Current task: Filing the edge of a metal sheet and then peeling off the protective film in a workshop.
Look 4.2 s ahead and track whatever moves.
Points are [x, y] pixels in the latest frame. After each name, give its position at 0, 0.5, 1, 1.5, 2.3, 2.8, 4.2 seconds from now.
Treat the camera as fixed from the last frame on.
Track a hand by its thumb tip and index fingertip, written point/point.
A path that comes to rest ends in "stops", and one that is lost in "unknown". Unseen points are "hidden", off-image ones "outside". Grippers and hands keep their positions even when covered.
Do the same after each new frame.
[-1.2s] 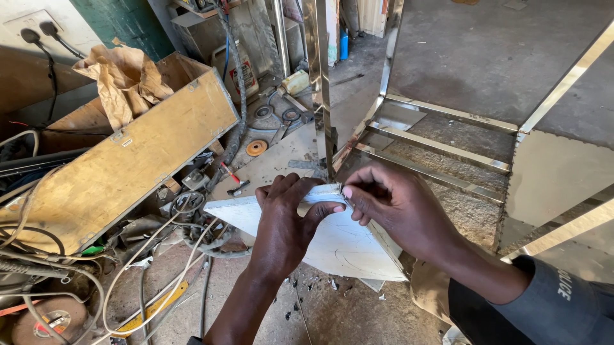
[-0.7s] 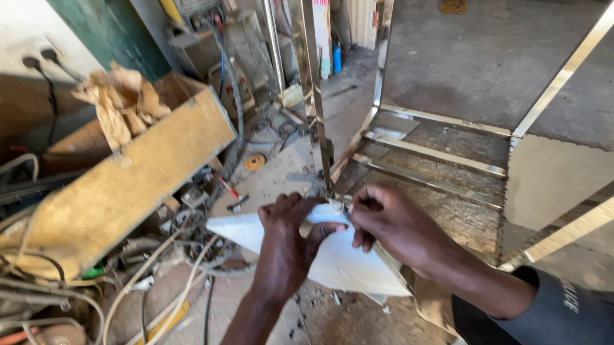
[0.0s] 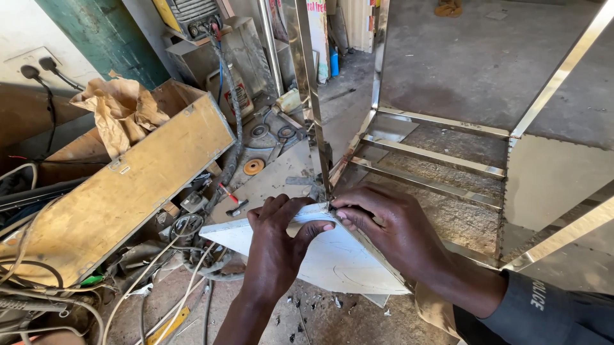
white film-covered metal sheet: [319, 252] [318, 255] [306, 251] [305, 256] [298, 258] [298, 262] [298, 277]
left hand: [332, 225]/[319, 205] [339, 230]/[327, 211] [321, 216]/[303, 198] [323, 216]/[307, 200] [325, 212]/[308, 196] [329, 207]/[307, 198] [326, 209]/[320, 215]
right hand: [337, 221]/[333, 204] [352, 218]/[351, 221] [337, 219]/[336, 189] [329, 218]/[328, 209] [325, 209]/[331, 199] [334, 208]/[339, 191] [333, 207]/[336, 198]

